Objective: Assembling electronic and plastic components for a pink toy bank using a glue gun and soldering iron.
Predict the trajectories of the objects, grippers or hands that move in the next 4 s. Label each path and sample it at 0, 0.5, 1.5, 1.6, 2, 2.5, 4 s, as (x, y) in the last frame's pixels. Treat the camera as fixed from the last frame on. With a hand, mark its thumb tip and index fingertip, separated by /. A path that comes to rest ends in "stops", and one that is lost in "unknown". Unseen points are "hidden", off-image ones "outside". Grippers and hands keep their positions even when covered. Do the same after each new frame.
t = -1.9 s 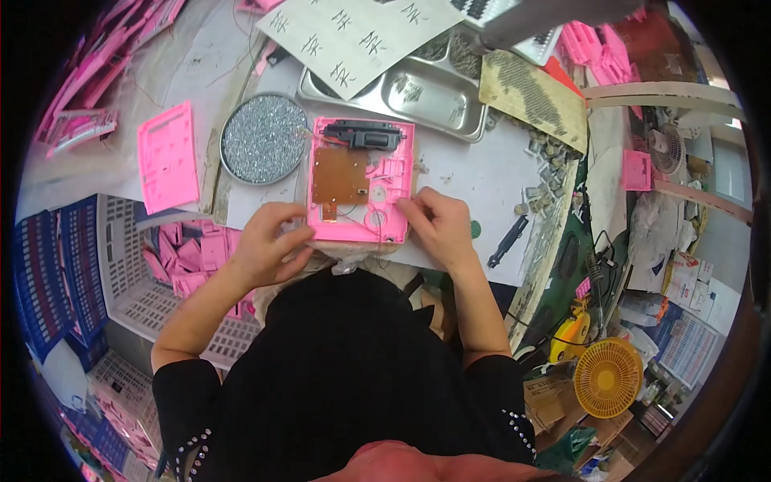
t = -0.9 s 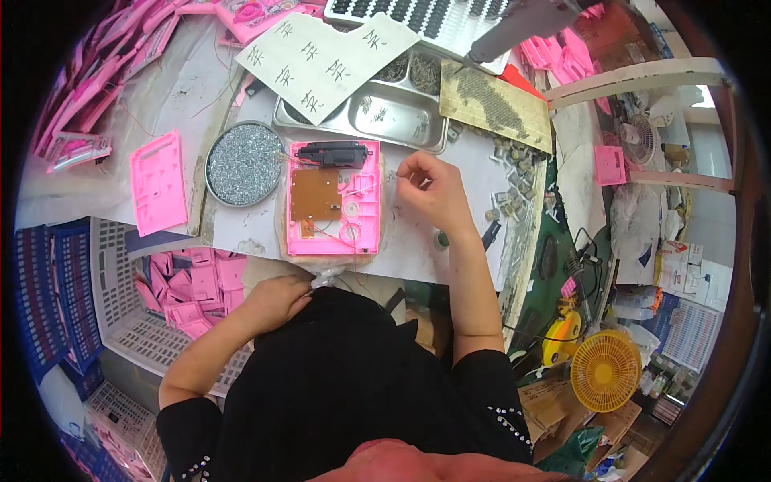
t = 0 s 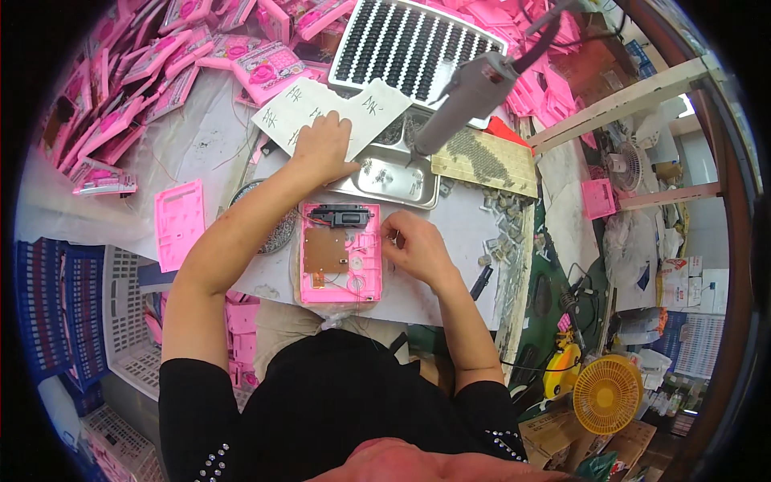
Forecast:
white paper sheet with handwritten characters: (331, 117) (221, 167) (71, 308) (65, 287) (86, 254) (78, 260) (78, 260)
left hand: (351, 155)/(340, 132) (230, 61)/(231, 49) (89, 318)/(83, 315) (82, 292)/(77, 289) (106, 257)/(103, 250) (95, 255)/(87, 244) (142, 233)/(145, 253)
right hand: (385, 244)/(387, 234) (394, 235)/(396, 224) (402, 227)/(405, 213) (401, 226)/(405, 211) (407, 230)/(411, 216) stops

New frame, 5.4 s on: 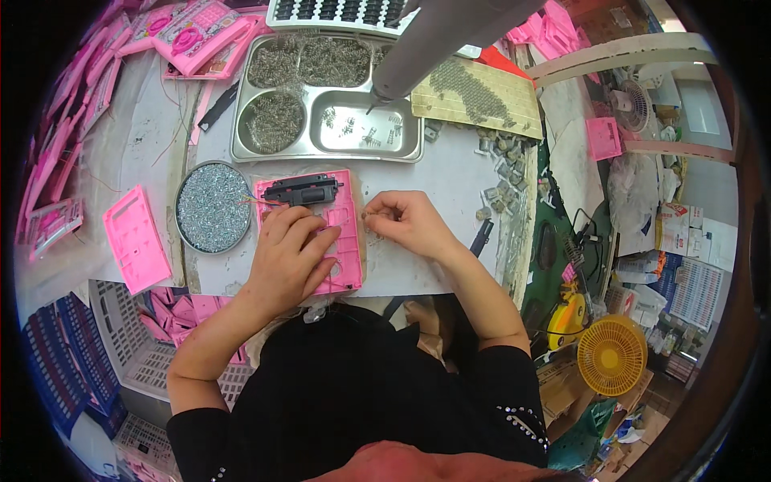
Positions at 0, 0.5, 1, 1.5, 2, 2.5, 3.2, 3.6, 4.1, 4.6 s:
small metal spring: hidden hidden hidden hidden hidden hidden (361, 208) (367, 203) (376, 196) (370, 193)
left hand: (330, 262)/(337, 232) (351, 263)/(356, 226) (352, 262)/(356, 224) (343, 263)/(347, 240) (346, 257)/(358, 234) (346, 256)/(357, 236) (344, 259)/(350, 221) (345, 259)/(351, 222) (347, 259)/(346, 212) (364, 199)/(367, 190)
right hand: (369, 222)/(369, 222) (371, 215)/(375, 205) (365, 212)/(373, 217) (368, 220)/(369, 206) (365, 214)/(364, 223) (373, 208)/(370, 201) (365, 214)/(361, 204) (364, 209)/(365, 200) (372, 206)/(370, 194) (383, 195)/(377, 184)

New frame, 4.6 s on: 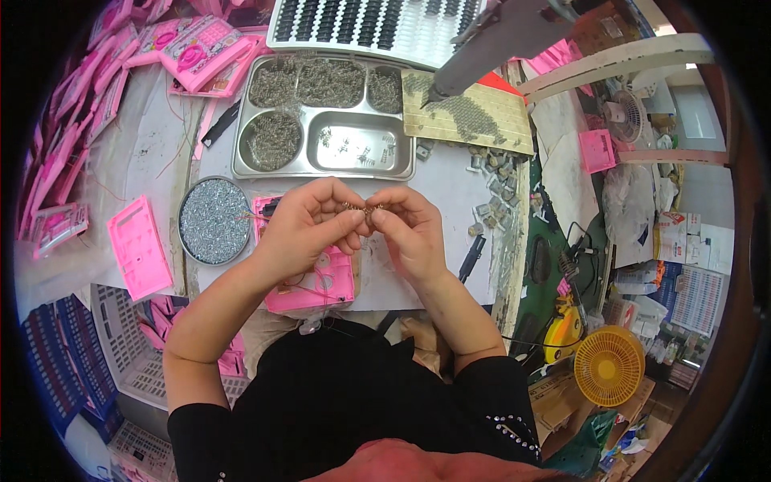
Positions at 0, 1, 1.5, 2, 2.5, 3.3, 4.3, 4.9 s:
small metal spring: (364, 210) (357, 170) (350, 169) (344, 169) (308, 151) (293, 251) hidden hidden
left hand: (358, 215)/(362, 207) (342, 171)/(342, 176) (343, 182)/(337, 175) (341, 149)/(318, 191) (318, 155)/(307, 154) (289, 254)/(287, 242) (297, 307)/(298, 296) (316, 314)/(319, 301)
right hand: (376, 212)/(370, 202) (366, 164)/(372, 157) (345, 173)/(358, 189) (355, 181)/(355, 167) (384, 156)/(384, 128) (387, 248)/(387, 240) (464, 65)/(467, 61) (480, 85)/(487, 74)

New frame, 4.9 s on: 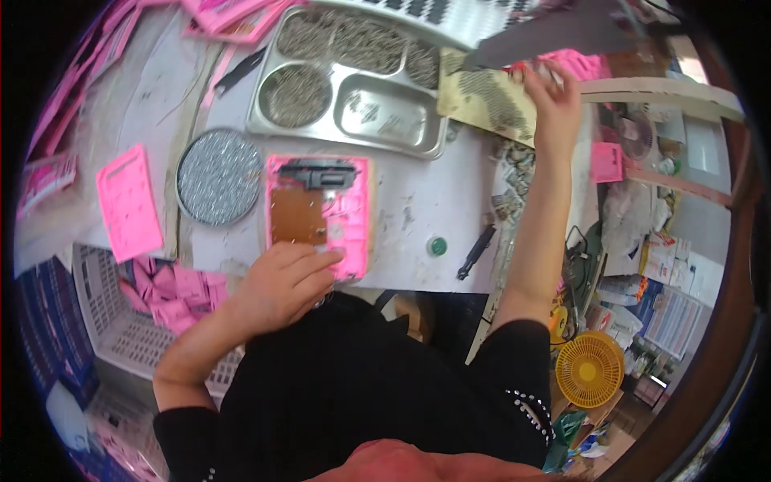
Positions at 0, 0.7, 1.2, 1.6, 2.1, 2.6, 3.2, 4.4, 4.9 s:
small metal spring: hidden hidden hidden (296, 263) (321, 260) hidden hidden hidden hidden
small gray plastic button: hidden hidden hidden (508, 200) (445, 183) (435, 178) stops
left hand: (321, 288)/(328, 275) (308, 276)/(311, 267) (311, 279)/(313, 270) (293, 266)/(295, 256) (313, 262)/(318, 253) (256, 241)/(262, 231) (326, 235)/(334, 222) (304, 206)/(310, 197) (300, 193)/(304, 184)
right hand: (523, 79)/(530, 70) (347, 261)/(346, 250) (343, 269)/(332, 258) (513, 206)/(515, 190) (457, 187)/(456, 168) (452, 261)/(453, 249) (553, 408)/(552, 407) (534, 374)/(544, 372) (558, 406)/(563, 403)

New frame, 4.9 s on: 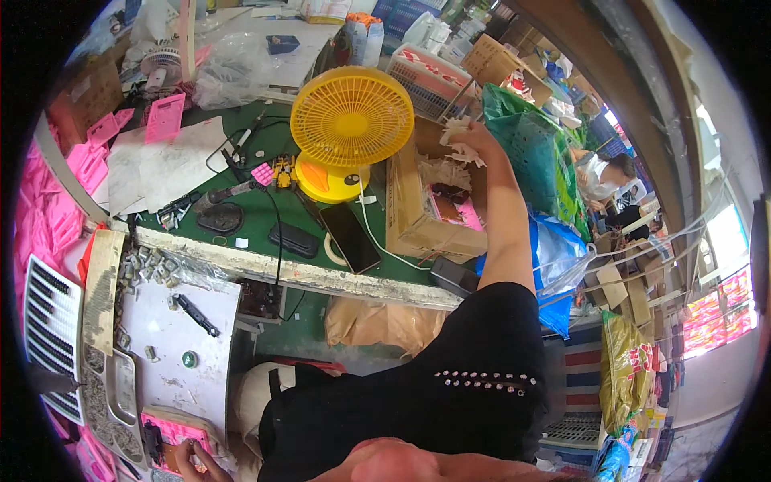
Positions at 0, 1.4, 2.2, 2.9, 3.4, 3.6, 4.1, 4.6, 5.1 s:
small metal spring: hidden outside (188, 443) (187, 427) (200, 439) (202, 443) (186, 439) hidden hidden
handful of white plastic parts: (459, 135) (145, 318) (138, 334) stops
white plastic latch: hidden hidden (178, 352) (184, 415) (192, 432) (201, 437) (183, 429) (180, 433) (186, 436)
left hand: (189, 440)/(184, 436) outside (194, 444)/(179, 443) (189, 440)/(191, 429) (198, 446)/(203, 436) (201, 449)/(209, 438) (202, 456)/(193, 455) stops
right hand: (448, 139)/(450, 128) (156, 330)/(139, 316) (153, 328)/(141, 325) (192, 417)/(183, 411) (202, 427)/(188, 431) (212, 424)/(191, 435) (192, 416)/(177, 425) (189, 420)/(176, 426) (196, 420)/(181, 429)

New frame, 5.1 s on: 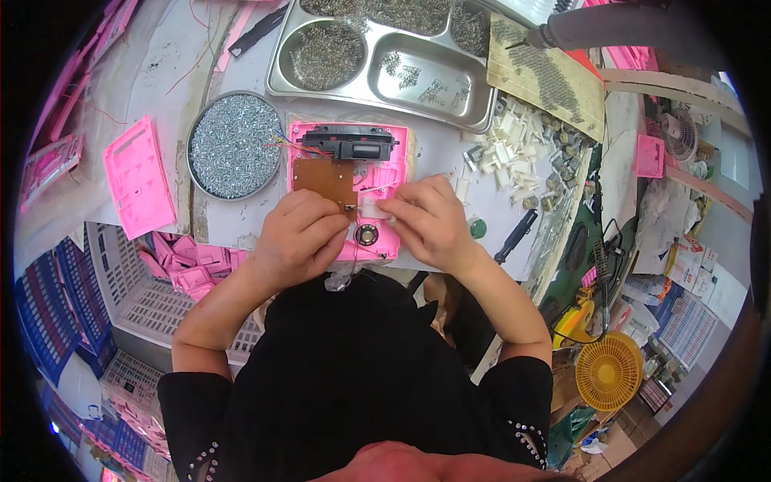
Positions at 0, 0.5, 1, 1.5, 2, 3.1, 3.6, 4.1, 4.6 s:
small gray plastic button: hidden hidden hidden hidden hidden hidden (545, 139) (456, 200) (504, 226)
left hand: (340, 228)/(343, 221) (327, 270)/(320, 262) (316, 273)/(298, 272) (317, 261)/(319, 277) (321, 275)/(312, 272) (370, 195)/(365, 191) (324, 194)/(320, 194) (411, 221)/(413, 192) (496, 119)/(481, 106)
right hand: (395, 221)/(385, 202) (396, 263)/(385, 245) (330, 268)/(316, 244) (321, 263)/(308, 250) (309, 253)/(306, 245) (488, 229)/(495, 225) (540, 142)/(545, 138) (452, 216)/(458, 189) (510, 244)/(517, 237)

